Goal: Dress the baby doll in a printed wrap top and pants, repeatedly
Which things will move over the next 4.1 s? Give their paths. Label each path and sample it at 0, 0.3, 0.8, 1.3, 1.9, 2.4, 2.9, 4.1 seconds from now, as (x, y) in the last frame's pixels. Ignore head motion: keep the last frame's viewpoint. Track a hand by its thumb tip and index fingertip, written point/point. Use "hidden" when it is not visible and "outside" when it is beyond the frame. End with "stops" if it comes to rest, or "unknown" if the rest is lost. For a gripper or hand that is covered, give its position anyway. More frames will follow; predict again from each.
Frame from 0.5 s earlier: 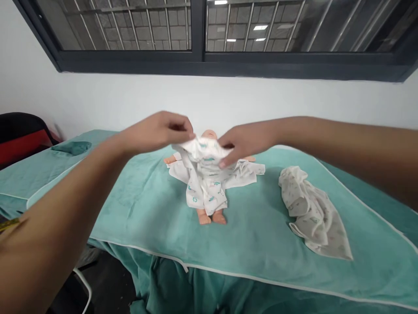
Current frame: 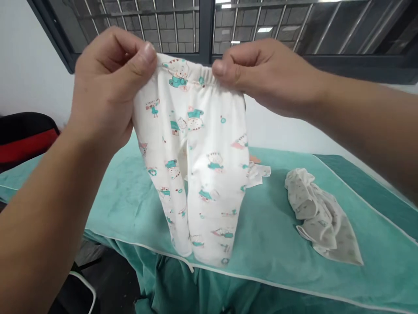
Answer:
printed baby pants: (195, 157) (168, 160) (169, 157) (173, 172) (185, 207) (183, 189) (183, 189) (210, 182)
baby doll: (215, 172) (215, 172) (215, 172) (215, 172) (216, 168) (208, 155) (160, 152) (157, 151)
white printed wrap top: (255, 175) (255, 175) (255, 175) (255, 175) (255, 175) (255, 175) (255, 175) (226, 177)
left hand: (157, 55)/(152, 67) (154, 87)/(144, 92) (138, 117)/(128, 128) (173, 156)/(159, 134) (194, 172)/(193, 168) (203, 155)/(206, 155) (149, 150)/(157, 155) (199, 161)/(201, 156)
right hand: (211, 67)/(243, 90) (178, 113)/(206, 119) (173, 110)/(195, 117) (166, 123)/(177, 122) (212, 146)/(217, 139) unknown

